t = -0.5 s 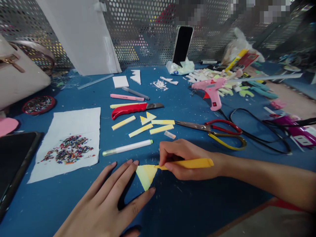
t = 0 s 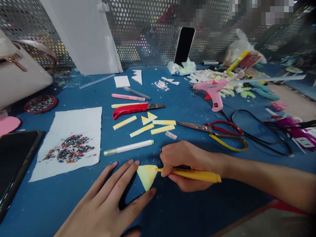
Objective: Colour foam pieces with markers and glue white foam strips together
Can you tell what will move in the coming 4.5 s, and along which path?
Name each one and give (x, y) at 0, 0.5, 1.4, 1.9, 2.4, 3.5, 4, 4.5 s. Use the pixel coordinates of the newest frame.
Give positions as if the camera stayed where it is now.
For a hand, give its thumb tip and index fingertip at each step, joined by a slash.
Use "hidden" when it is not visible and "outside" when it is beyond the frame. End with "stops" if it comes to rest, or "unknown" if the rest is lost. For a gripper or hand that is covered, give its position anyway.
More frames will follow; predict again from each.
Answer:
yellow marker: (190, 174) (193, 182) (187, 168) (191, 165) (191, 164) (189, 166) (189, 162) (188, 160)
right hand: (173, 176)/(169, 180) (172, 183)/(171, 188) (168, 169)/(165, 170) (171, 170)/(167, 170) (171, 170)/(167, 171) (167, 171)/(165, 171) (167, 171)/(166, 171) (166, 166)/(166, 167)

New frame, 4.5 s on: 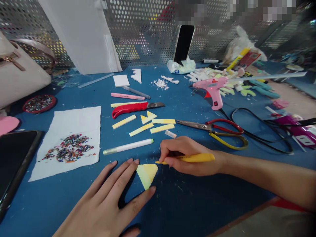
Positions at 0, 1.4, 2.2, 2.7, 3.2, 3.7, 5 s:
yellow marker: (187, 159) (176, 166) (178, 166) (180, 165) stops
right hand: (166, 165)/(165, 166) (162, 173)/(161, 170) (164, 171)/(164, 173) (165, 170)/(166, 174) (166, 170)/(168, 176) (166, 168)/(167, 174) (169, 172)/(167, 174)

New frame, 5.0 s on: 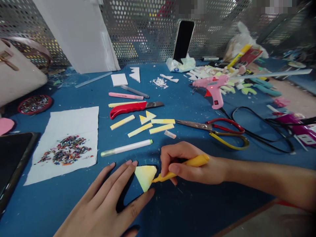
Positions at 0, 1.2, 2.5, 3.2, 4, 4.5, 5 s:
yellow marker: (182, 168) (175, 156) (179, 156) (169, 156) (184, 162) stops
right hand: (168, 176)/(166, 177) (163, 165)/(155, 168) (165, 168)/(158, 170) (166, 166)/(162, 170) (164, 174)/(163, 173) (168, 166)/(164, 169) (166, 158)/(168, 168)

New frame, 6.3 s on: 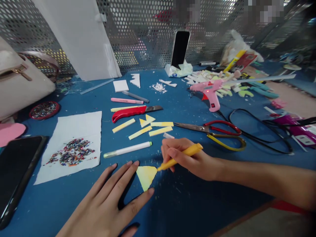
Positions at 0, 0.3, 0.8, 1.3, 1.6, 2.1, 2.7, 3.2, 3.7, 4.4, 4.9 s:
yellow marker: (181, 157) (193, 157) (193, 164) (193, 167) (197, 162) (213, 110) (216, 119) (222, 169) (209, 219) hidden hidden
large yellow-green foam triangle: (146, 176) (145, 173) (117, 134) (116, 139) stops
white marker with green end: (130, 149) (130, 149) (130, 149) (130, 149) (138, 156) (156, 180) (171, 219) stops
clear cap of yellow marker: (168, 136) (168, 136) (168, 136) (168, 136) (168, 136) (168, 136) (166, 156) (162, 186) (146, 189) hidden hidden
clear cap of green marker: (110, 155) (110, 155) (110, 155) (110, 155) (115, 158) hidden hidden hidden hidden (122, 161) (122, 161)
left hand: (131, 214)/(154, 191) (128, 208)/(152, 185) (108, 159)/(122, 145) (108, 166)/(114, 154) (121, 164)/(124, 161) (151, 155)/(156, 149) (181, 157)/(182, 147) (151, 193)/(168, 208) (137, 192)/(140, 213) outside unknown
right hand: (166, 152)/(170, 167) (184, 148)/(176, 163) (179, 156)/(176, 167) (181, 165)/(174, 171) (188, 157)/(177, 165) (208, 104)/(199, 101) (210, 114)/(201, 109) (209, 167)/(190, 167) (191, 221)/(179, 217) outside outside/(201, 236)

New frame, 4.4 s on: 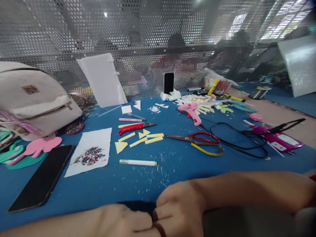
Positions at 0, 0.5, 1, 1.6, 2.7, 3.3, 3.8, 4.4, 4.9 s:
yellow marker: hidden hidden hidden (162, 122) (163, 115) stops
white marker with green end: (140, 163) (140, 163) (140, 163) (143, 163) (171, 205) (167, 190) (154, 196) (165, 185) (165, 184)
clear cap of green marker: (124, 161) (124, 161) (124, 161) hidden hidden (143, 189) (134, 177) (126, 166) (130, 159)
right hand: outside/(175, 232) outside/(184, 226) unknown

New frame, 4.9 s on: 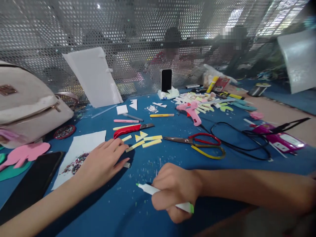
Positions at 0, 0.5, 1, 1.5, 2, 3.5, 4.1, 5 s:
white marker with green end: (164, 197) (167, 188) (173, 160) (168, 157) (161, 160) (160, 171) (158, 169) (161, 170)
long yellow foam strip: (135, 145) (136, 151) (141, 178) (140, 175) (139, 186) (136, 179) stops
left hand: (126, 157)/(128, 151) (130, 150)/(130, 150) (131, 164)/(141, 168) (148, 189)/(136, 176) (124, 177)/(129, 179) (123, 177)/(126, 176) stops
right hand: (166, 207)/(166, 206) (166, 195)/(166, 201) (162, 154)/(162, 165) (158, 154)/(159, 166) (155, 155)/(148, 157) (146, 173)/(149, 177) (146, 174)/(148, 177) (147, 171)/(152, 177)

